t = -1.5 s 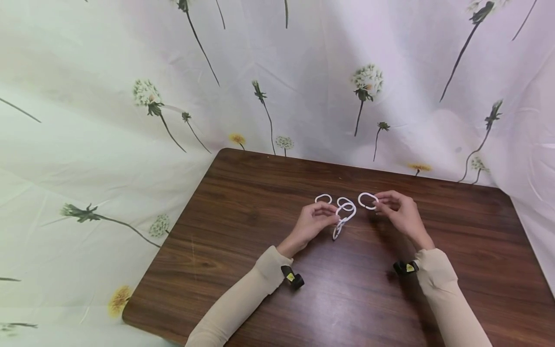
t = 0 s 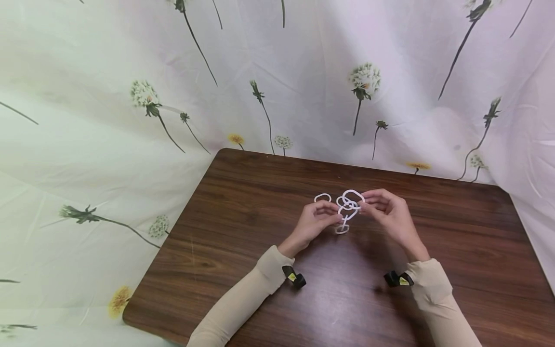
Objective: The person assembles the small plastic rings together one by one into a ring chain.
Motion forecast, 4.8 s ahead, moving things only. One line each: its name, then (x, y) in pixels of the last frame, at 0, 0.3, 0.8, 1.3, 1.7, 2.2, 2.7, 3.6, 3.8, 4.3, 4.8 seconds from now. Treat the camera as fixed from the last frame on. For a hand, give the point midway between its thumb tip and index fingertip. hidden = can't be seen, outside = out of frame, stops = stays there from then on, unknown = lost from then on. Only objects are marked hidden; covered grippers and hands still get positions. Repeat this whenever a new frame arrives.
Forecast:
left hand: (329, 214) (330, 215) (330, 214) (329, 213) (327, 213) (327, 213) (325, 212) (323, 214) (323, 213) (325, 205) (330, 203)
right hand: (351, 202) (348, 203) (346, 203) (344, 203) (342, 204) (342, 204) (345, 202) (351, 198) (351, 197) (349, 198) (340, 198)

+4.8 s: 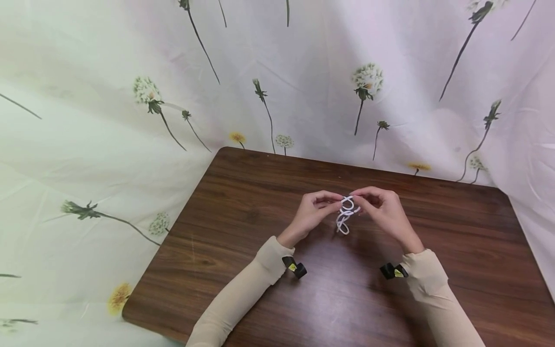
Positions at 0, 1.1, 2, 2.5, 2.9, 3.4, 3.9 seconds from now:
short chain of white plastic rings: (343, 222) (339, 222) (332, 222) (330, 222) stops
white plastic ring: (350, 204) (343, 203) (332, 202) (330, 203) stops
left hand: (331, 202) (323, 204) (315, 203) (312, 206) stops

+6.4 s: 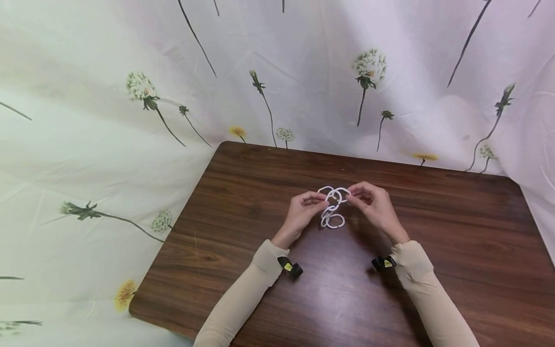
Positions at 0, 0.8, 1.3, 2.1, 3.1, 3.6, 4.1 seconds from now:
white plastic ring: (334, 199) (331, 201) (327, 202) (328, 207) (324, 208) (319, 206) (317, 204)
white plastic ring: (342, 195) (345, 195) (341, 195) (335, 197) (330, 196) (323, 193) (318, 191)
left hand: (317, 201) (312, 202) (310, 200) (309, 197) (310, 197) (304, 196) (300, 195)
right hand: (336, 195) (339, 190) (335, 190) (327, 190) (321, 188) stops

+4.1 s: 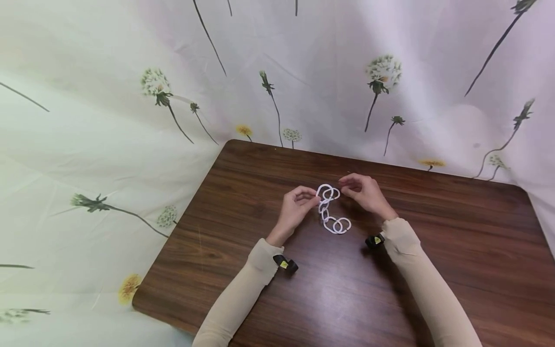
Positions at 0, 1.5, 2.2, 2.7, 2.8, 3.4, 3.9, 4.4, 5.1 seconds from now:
white plastic ring: (332, 194) (332, 194) (335, 197) (336, 196) (336, 196) (341, 193) (344, 190) (344, 189) (339, 191)
right hand: (330, 187) (322, 193) (323, 196) (324, 196) (325, 194) (332, 192) (336, 190) (338, 189) (333, 190)

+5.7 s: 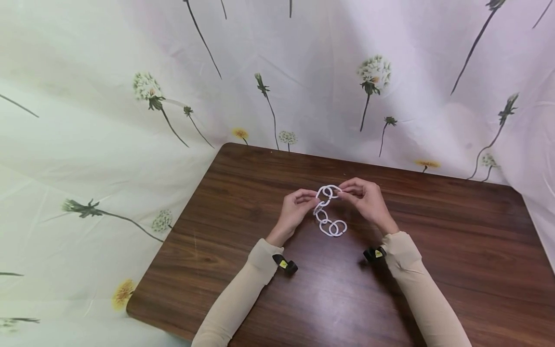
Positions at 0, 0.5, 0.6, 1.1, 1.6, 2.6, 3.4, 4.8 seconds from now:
white plastic ring: (332, 192) (338, 191) (338, 191) (335, 190) (333, 191) (331, 193) (323, 190) (320, 190)
right hand: (327, 192) (331, 188) (331, 187) (329, 184) (325, 184) (326, 185) (332, 207) (331, 222)

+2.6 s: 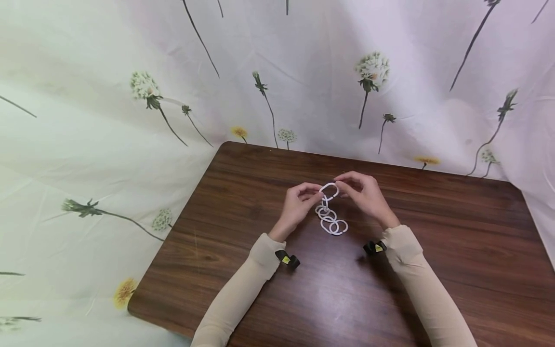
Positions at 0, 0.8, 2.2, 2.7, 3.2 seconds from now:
white plastic ring: (324, 202) (320, 200) (316, 200) (314, 201) (310, 200)
white plastic ring: (330, 191) (322, 188) (319, 188) (316, 189) (313, 187)
left hand: (311, 192) (304, 190) (301, 192) (299, 192) (296, 191)
right hand: (325, 183) (331, 205) (330, 219) stops

